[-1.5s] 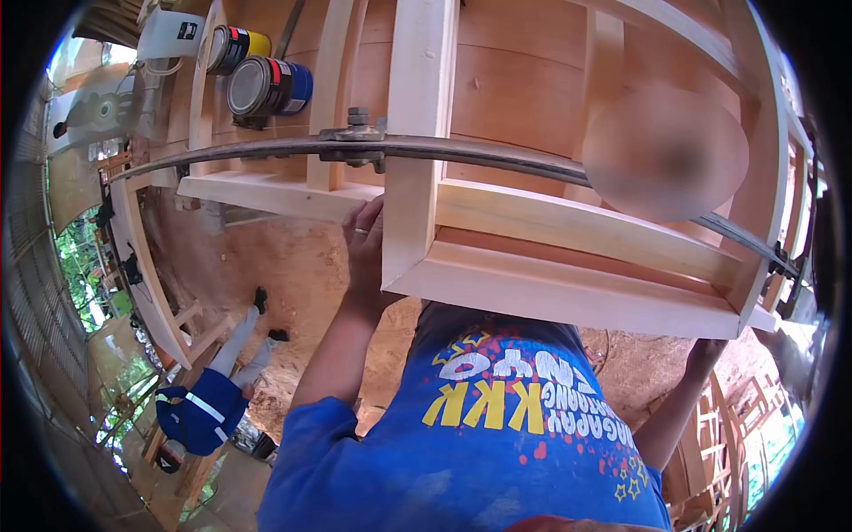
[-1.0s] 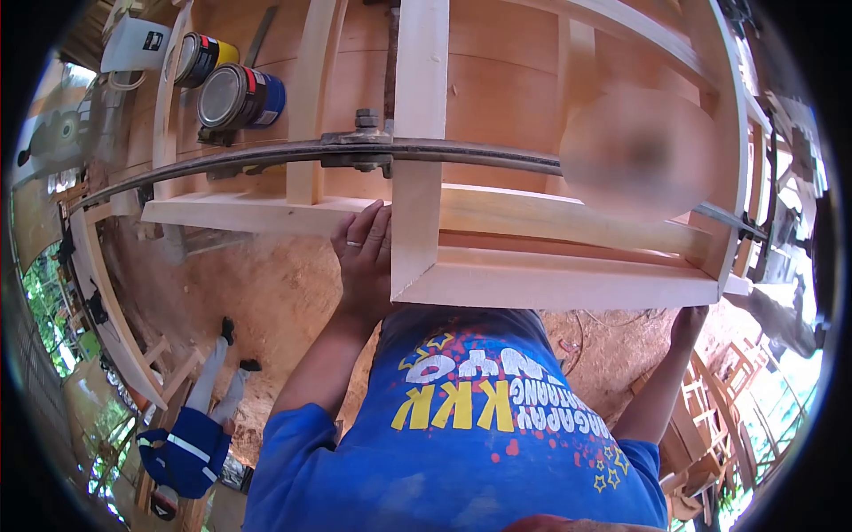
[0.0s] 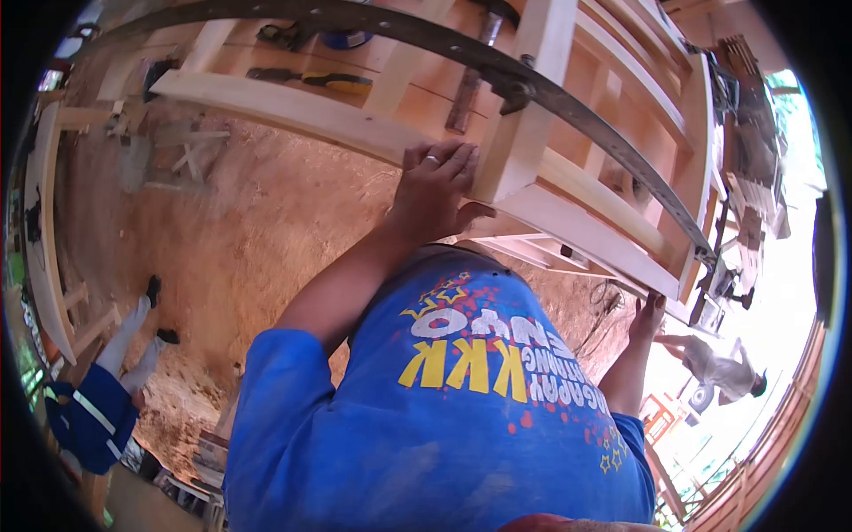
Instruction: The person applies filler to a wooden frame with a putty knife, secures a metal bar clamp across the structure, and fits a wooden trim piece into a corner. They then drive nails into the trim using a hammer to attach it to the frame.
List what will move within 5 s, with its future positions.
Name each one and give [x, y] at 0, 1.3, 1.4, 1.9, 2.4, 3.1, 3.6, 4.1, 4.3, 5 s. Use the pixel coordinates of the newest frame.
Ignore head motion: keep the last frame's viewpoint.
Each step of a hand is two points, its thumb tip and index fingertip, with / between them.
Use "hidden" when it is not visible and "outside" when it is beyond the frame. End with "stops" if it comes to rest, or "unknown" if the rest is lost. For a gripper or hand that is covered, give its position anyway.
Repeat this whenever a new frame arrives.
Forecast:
claw hammer with wooden handle: [477, 64] [477, 64] [477, 64] [477, 64] [477, 64] [488, 47] [430, 35] [325, 159] [369, 223] [619, 383]
left hand: [491, 212]/[476, 154] [648, 189]/[642, 184] [645, 192]/[638, 184] [713, 169]/[707, 157] [433, 112]/[431, 109] [471, 95]/[462, 95] [399, 110]/[387, 89] [309, 291]/[284, 262] [334, 368]/[312, 337] [643, 299]/[682, 270]
right hand: [656, 290]/[662, 284] [659, 282]/[662, 277] [659, 281]/[662, 276] [649, 287]/[655, 280] [609, 295]/[624, 302] [453, 355]/[453, 357] [532, 321]/[536, 322] [457, 309]/[457, 294] [435, 378]/[425, 334] [621, 377]/[614, 375]

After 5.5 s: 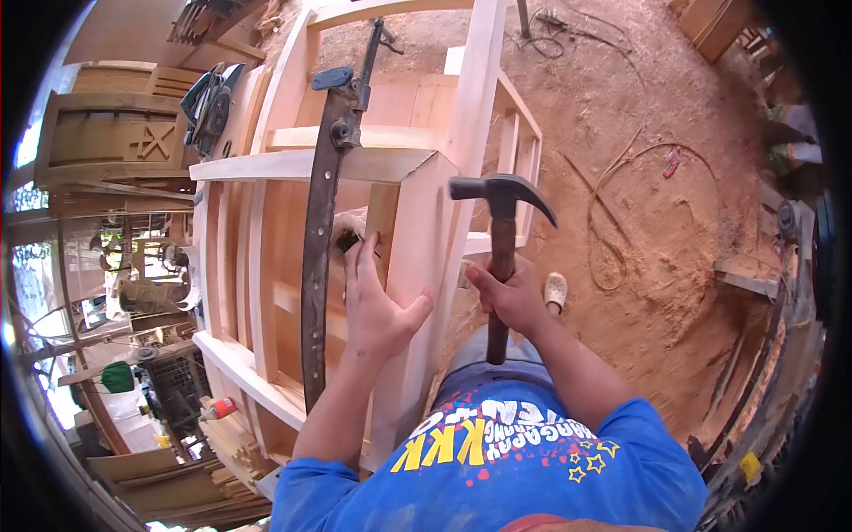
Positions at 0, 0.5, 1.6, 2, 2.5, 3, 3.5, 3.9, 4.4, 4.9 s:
claw hammer with wooden handle: [502, 246] [495, 244] [530, 208] [569, 221] [583, 233] [571, 238] [581, 227] [559, 229] [524, 248] [538, 258]
thin metal nail: hidden hidden [429, 85] [439, 85] [472, 156] [469, 156] [401, 180] [327, 210] hidden hidden
left hand: [424, 291]/[370, 238] [425, 289]/[372, 233] [428, 99]/[432, 98] [447, 103]/[449, 92] [467, 159]/[460, 157] [463, 162]/[456, 157] [481, 124]/[474, 124] [311, 186]/[321, 195] [305, 248]/[306, 247] [344, 239]/[339, 230]
right hand: [470, 270]/[481, 284] [467, 273]/[483, 281] [501, 233]/[509, 244] [532, 242]/[537, 247] [556, 255]/[545, 263] [555, 270]/[537, 267] [561, 264]/[543, 259] [552, 252]/[546, 255] [534, 269]/[537, 269] [542, 279]/[546, 279]

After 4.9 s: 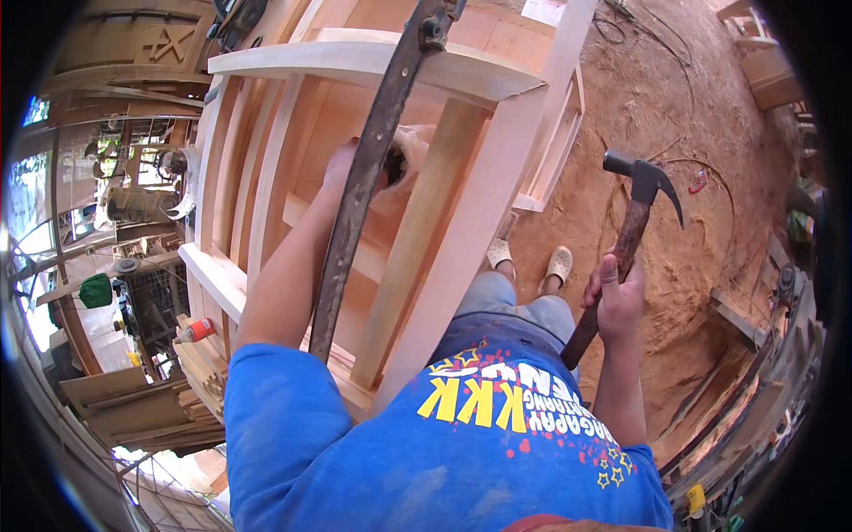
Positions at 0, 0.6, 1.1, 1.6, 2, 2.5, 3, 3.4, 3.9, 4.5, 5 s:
claw hammer with wooden handle: [630, 233] [636, 240] [651, 216] [639, 220] [640, 216] [596, 203] [602, 203] [609, 195] [654, 250] [625, 222] [611, 210]
thin metal nail: hidden hidden hidden [569, 102] [566, 105] [563, 113] [554, 113] stops
left hand: [379, 159]/[374, 148] [369, 166]/[370, 166] [545, 83]/[539, 77] [578, 107]/[573, 99] [572, 105]/[571, 100] [566, 108]/[570, 106] [525, 157]/[530, 76] [523, 152]/[533, 79] [523, 148]/[534, 81] stops
right hand: [611, 254]/[607, 256] [617, 261]/[610, 261] [622, 237]/[617, 233] [617, 239]/[612, 235] [613, 239]/[607, 234] [579, 233]/[579, 232] [579, 230]/[580, 221] [580, 222]/[585, 218] [603, 236]/[612, 218] [588, 229]/[594, 226] [583, 225]/[589, 226]

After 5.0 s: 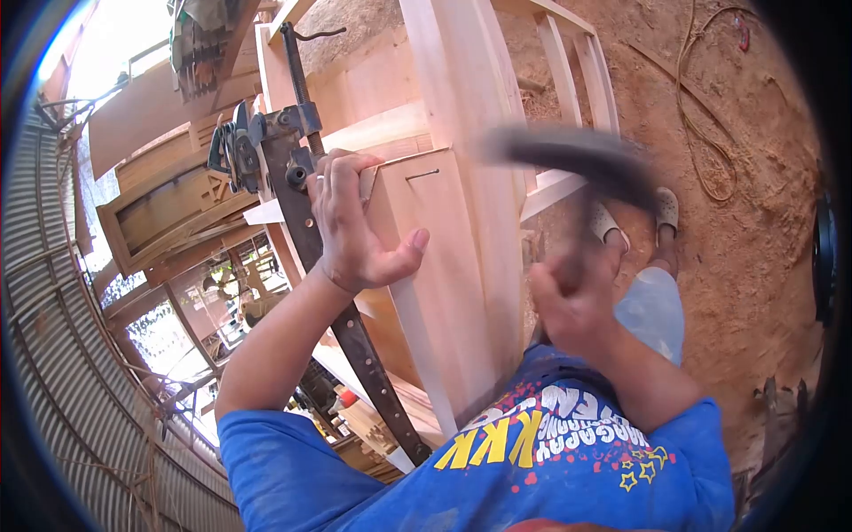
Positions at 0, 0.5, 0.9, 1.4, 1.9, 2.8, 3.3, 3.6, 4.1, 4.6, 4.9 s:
claw hammer with wooden handle: [582, 226] [595, 213] [520, 103] [456, 100] [454, 106] [449, 105] [437, 106] [502, 98] [536, 230] [687, 244] [541, 222]
left hand: [416, 232]/[376, 162] [419, 232]/[374, 164] [424, 268]/[321, 219] [418, 260]/[353, 209] [418, 265]/[351, 211] [417, 251]/[345, 199] [415, 214]/[368, 152] [413, 219]/[373, 162] [415, 219]/[380, 160] [410, 225]/[379, 166] [411, 218]/[379, 161]
right hand: [541, 272]/[548, 270] [546, 268]/[558, 269] [486, 193]/[502, 170] [438, 174]/[434, 146] [441, 183]/[440, 151] [447, 170]/[430, 142] [445, 171]/[433, 140] [476, 178]/[487, 160] [523, 275]/[533, 273] [588, 263]/[592, 275] [516, 271]/[523, 267]

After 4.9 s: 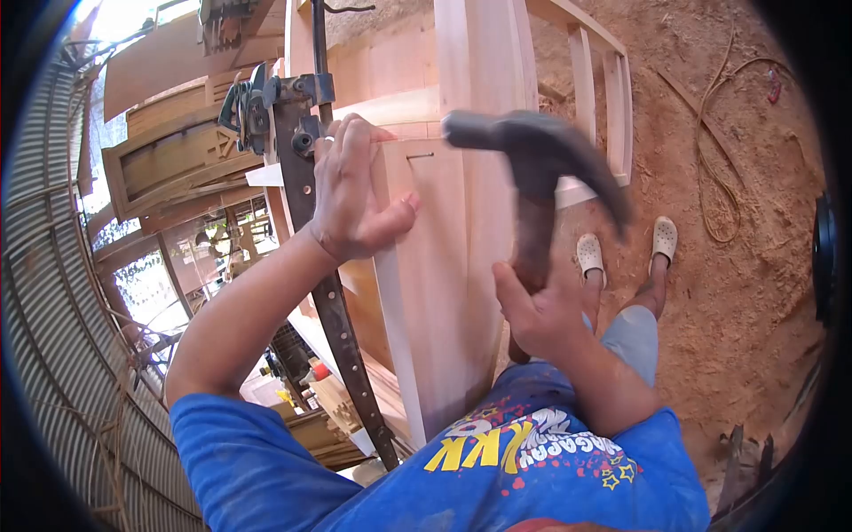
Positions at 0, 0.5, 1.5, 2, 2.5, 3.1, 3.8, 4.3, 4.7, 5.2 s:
claw hammer with wooden handle: [535, 226] [631, 269] [515, 106] [510, 127] [513, 182] [503, 192] [555, 153] [497, 134] [496, 138] [497, 143]
thin metal nail: [421, 156] [421, 156] [421, 156] [421, 156] [421, 156] [421, 156] [421, 156] [423, 167] [423, 168] [425, 174]
left hand: [407, 200]/[385, 139] [405, 198]/[385, 138] [401, 197]/[373, 147] [400, 192]/[369, 148] [403, 193]/[370, 140] [405, 194]/[371, 148] [427, 237]/[379, 210] [426, 238]/[388, 208] [421, 219]/[338, 164] [418, 223]/[336, 155]
right hand: [503, 270]/[511, 267] [551, 279]/[552, 281] [528, 150]/[505, 145] [529, 172]/[507, 166] [516, 227]/[502, 213] [495, 243]/[485, 225] [526, 192]/[545, 163] [447, 186]/[488, 144] stops

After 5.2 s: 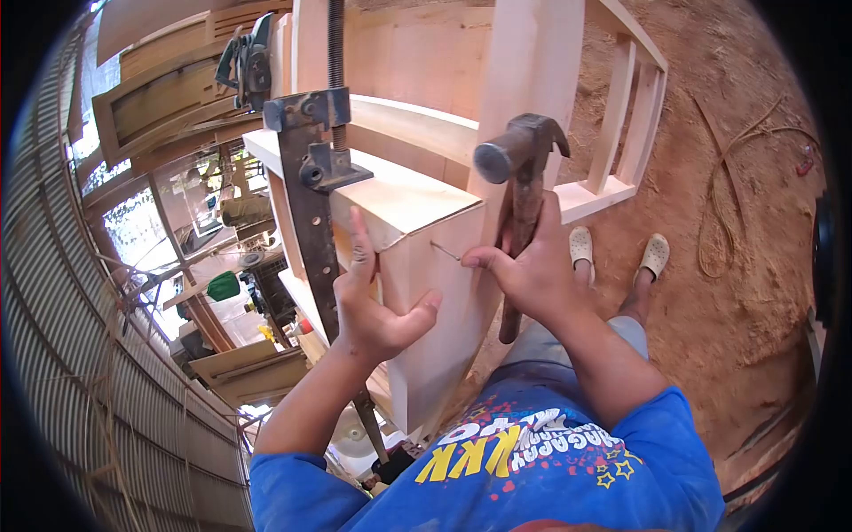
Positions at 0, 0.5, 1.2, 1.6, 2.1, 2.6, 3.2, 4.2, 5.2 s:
claw hammer with wooden handle: [523, 215] [529, 211] [531, 210] [533, 211] [532, 218] [533, 211] [539, 219] [553, 330] [601, 347]
left hand: [431, 296]/[351, 206] [433, 289]/[351, 208] [433, 290]/[353, 211] [444, 297]/[347, 211] [449, 278]/[357, 207] [446, 265]/[346, 199] [441, 278]/[344, 196] stops
right hand: [463, 256]/[514, 208] [466, 251]/[517, 205] [464, 253]/[522, 213] [463, 253]/[521, 213] [465, 248]/[518, 206] [463, 250]/[515, 211] [481, 252]/[525, 210] [499, 350]/[521, 325] [524, 348]/[539, 341]

